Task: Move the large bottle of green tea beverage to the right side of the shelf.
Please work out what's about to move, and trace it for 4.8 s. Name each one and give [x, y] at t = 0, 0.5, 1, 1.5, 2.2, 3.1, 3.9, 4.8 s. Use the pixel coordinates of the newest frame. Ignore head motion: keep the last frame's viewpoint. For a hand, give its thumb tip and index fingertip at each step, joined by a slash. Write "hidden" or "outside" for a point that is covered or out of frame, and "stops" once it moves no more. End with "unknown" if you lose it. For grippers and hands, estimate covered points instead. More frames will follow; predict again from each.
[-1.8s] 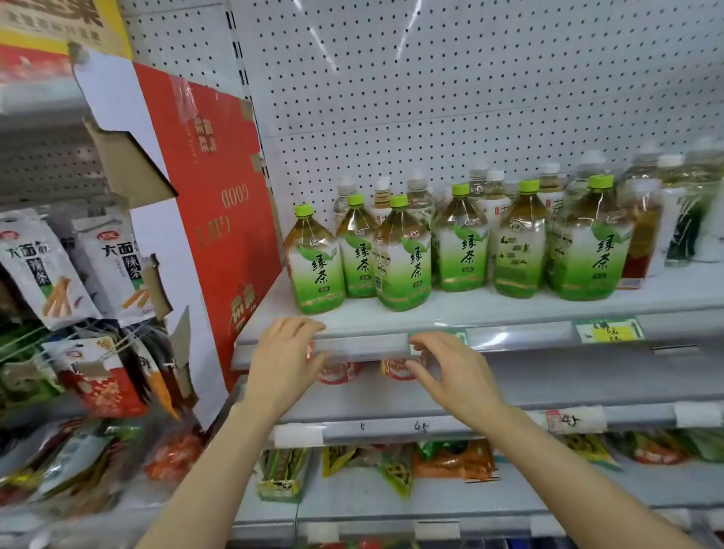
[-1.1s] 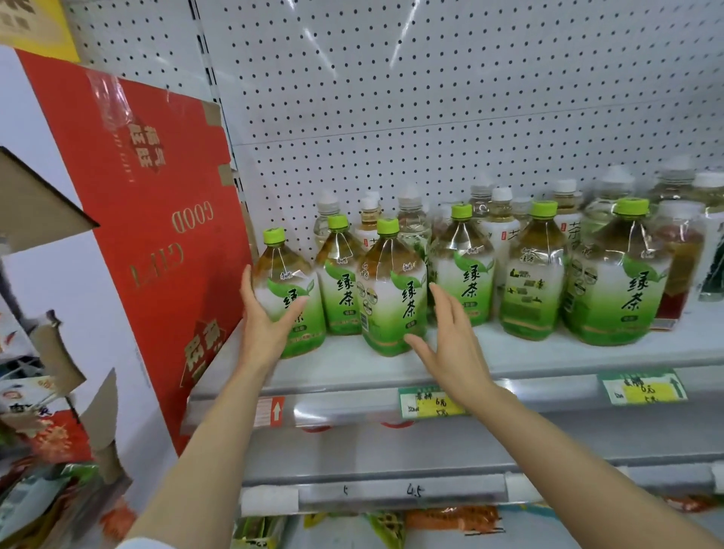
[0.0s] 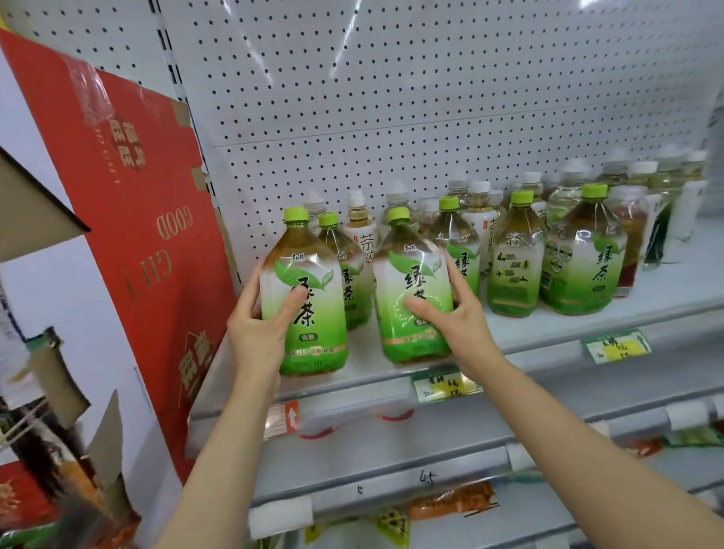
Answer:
large green tea bottle: [303, 297] [476, 309] [687, 324] outside outside outside outside outside
large green tea bottle: [412, 290] [612, 316] outside outside outside outside outside outside
left hand: [305, 290]/[274, 262] [486, 303]/[436, 265] outside/[621, 269] outside outside outside/[708, 197] outside/[714, 189] outside
right hand: [406, 304]/[436, 251] [609, 334]/[648, 276] outside outside outside outside outside outside

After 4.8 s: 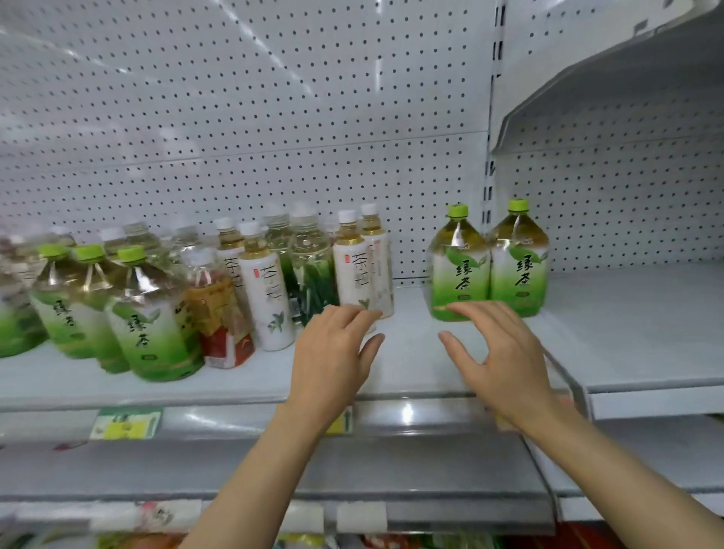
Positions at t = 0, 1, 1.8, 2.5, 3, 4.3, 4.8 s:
large green tea bottle: [100, 308] [100, 308] [57, 317] [23, 316] [188, 333] [474, 289] [471, 281]
large green tea bottle: [153, 317] [153, 317] [134, 317] [129, 330] [297, 350] [553, 284] [536, 279]
left hand: [375, 335]/[373, 315] [103, 355]/[85, 325] [60, 307]/[36, 280] [23, 305]/[18, 265] [193, 319]/[180, 268] [496, 307]/[434, 249] [480, 301]/[429, 246]
right hand: [446, 330]/[451, 308] [172, 369]/[186, 346] [113, 347]/[155, 291] [119, 338]/[163, 289] [295, 368]/[342, 305] [559, 298]/[585, 253] [545, 299]/[565, 252]

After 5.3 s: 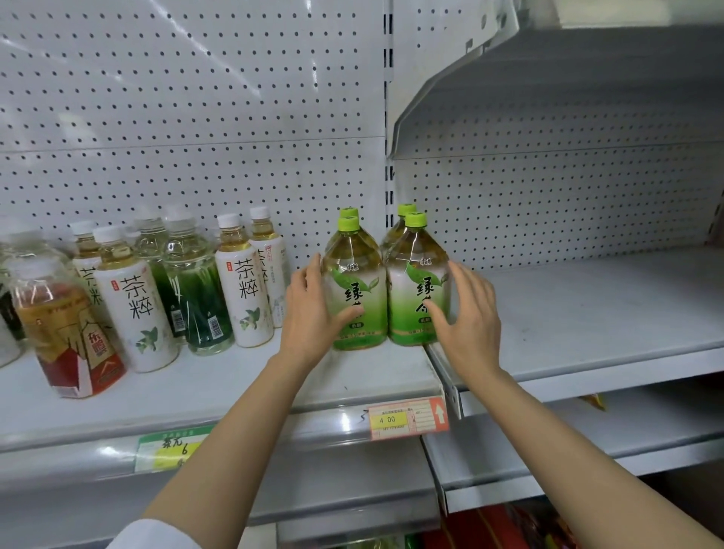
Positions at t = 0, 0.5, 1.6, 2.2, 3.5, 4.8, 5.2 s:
large green tea bottle: [354, 285] [337, 263] stops
large green tea bottle: [417, 282] [408, 256] stops
large green tea bottle: outside outside outside outside outside [181, 364] [294, 323]
large green tea bottle: outside outside outside outside outside [206, 451] [341, 383]
left hand: [363, 305]/[316, 252] [277, 352]/[270, 335] outside outside outside [126, 366]/[130, 302] [270, 316]/[264, 275]
right hand: [426, 299]/[452, 262] [339, 346]/[346, 325] outside outside outside [181, 460]/[276, 420] [320, 396]/[402, 358]

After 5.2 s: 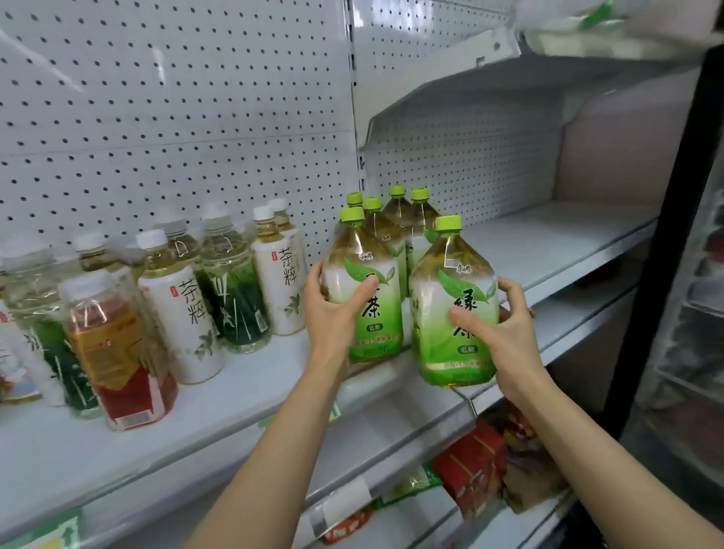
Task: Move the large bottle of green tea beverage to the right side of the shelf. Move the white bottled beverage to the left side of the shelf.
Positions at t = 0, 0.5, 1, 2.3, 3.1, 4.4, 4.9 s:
large green tea bottle: [362, 289] [401, 270] [403, 268] [406, 267] [406, 267] hidden hidden
large green tea bottle: [454, 306] [475, 257] [454, 254] [457, 253] [457, 253] hidden hidden
white-label tea bottle: [279, 274] [279, 274] [279, 274] [279, 274] [290, 252] [161, 355] outside
white-label tea bottle: [290, 243] [290, 243] [290, 243] [290, 243] [290, 243] [292, 261] [153, 335]
left hand: [380, 273]/[324, 254] [416, 269]/[363, 246] [415, 286]/[362, 246] [360, 327]/[325, 293] [305, 261]/[262, 225] [156, 296]/[115, 300] outside
right hand: [452, 313]/[479, 282] [471, 268]/[487, 241] [452, 264]/[457, 237] [411, 305]/[405, 279] [333, 308]/[331, 273] [274, 268]/[307, 226] [124, 357]/[187, 269]

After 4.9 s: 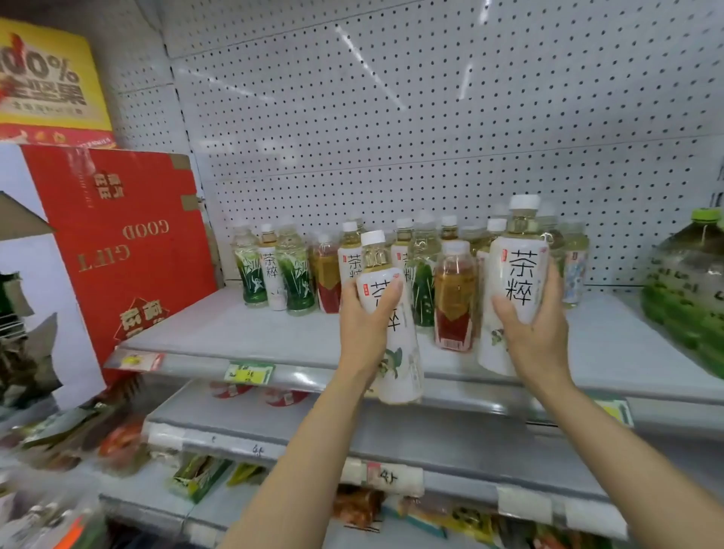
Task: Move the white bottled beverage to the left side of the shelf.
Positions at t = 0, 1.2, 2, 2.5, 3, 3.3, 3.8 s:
white-label tea bottle: [388, 320] [286, 280] stops
white-label tea bottle: [512, 289] [345, 283] [309, 287] [291, 280] stops
green bamboo-print bottle: [249, 266] [249, 266] [249, 266] [246, 264] [219, 270] [190, 272] [197, 273]
green bamboo-print bottle: [295, 269] [295, 269] [295, 269] [295, 269] [295, 269] [291, 269] [277, 274]
left hand: [395, 280]/[377, 276] [305, 259]/[285, 245] [293, 272]/[296, 252] [259, 254]/[242, 242] [232, 259]/[222, 248] [209, 264]/[194, 247] [210, 288]/[198, 277]
right hand: [496, 295]/[540, 251] [327, 292]/[361, 255] [295, 295]/[334, 260] [269, 257]/[290, 229] [260, 245]/[281, 215] [277, 251]/[299, 222] [257, 257]/[284, 236]

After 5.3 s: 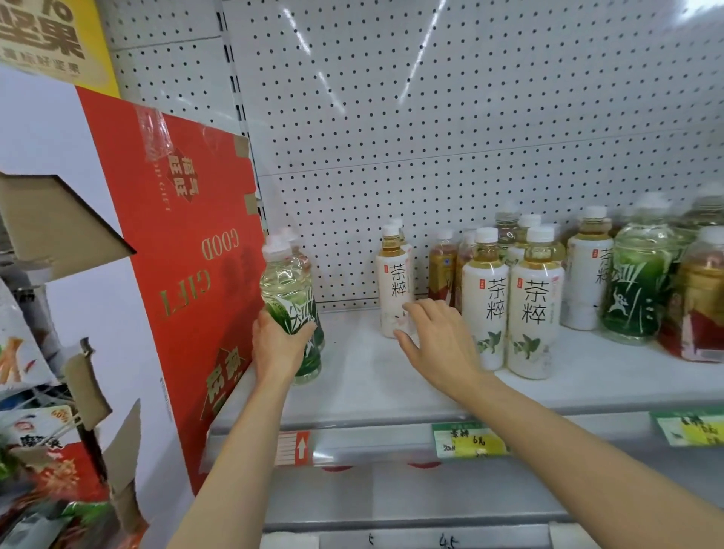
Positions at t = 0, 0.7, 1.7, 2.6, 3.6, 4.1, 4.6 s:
white-label tea bottle: [485, 301] [483, 301] [392, 291] [392, 253] stops
white-label tea bottle: [534, 303] [540, 303] [425, 305] [443, 303] [468, 313] stops
green bamboo-print bottle: [507, 235] [507, 235] [507, 235] [507, 235] [509, 257] [514, 165] [392, 190]
white-label tea bottle: [523, 247] [523, 247] [523, 247] [530, 278] [557, 279] [547, 288] [530, 294]
left hand: [314, 323]/[270, 312] [512, 318]/[467, 293] [428, 268]/[376, 239] [439, 260]/[390, 237] [522, 203]/[495, 197] [509, 67]/[483, 71] [383, 55]/[357, 83]
right hand: [398, 332]/[408, 310] [518, 323]/[568, 277] [399, 322]/[437, 284] [520, 280]/[537, 239] [532, 268]/[562, 221] [526, 272]/[554, 234] [511, 277]/[539, 241]

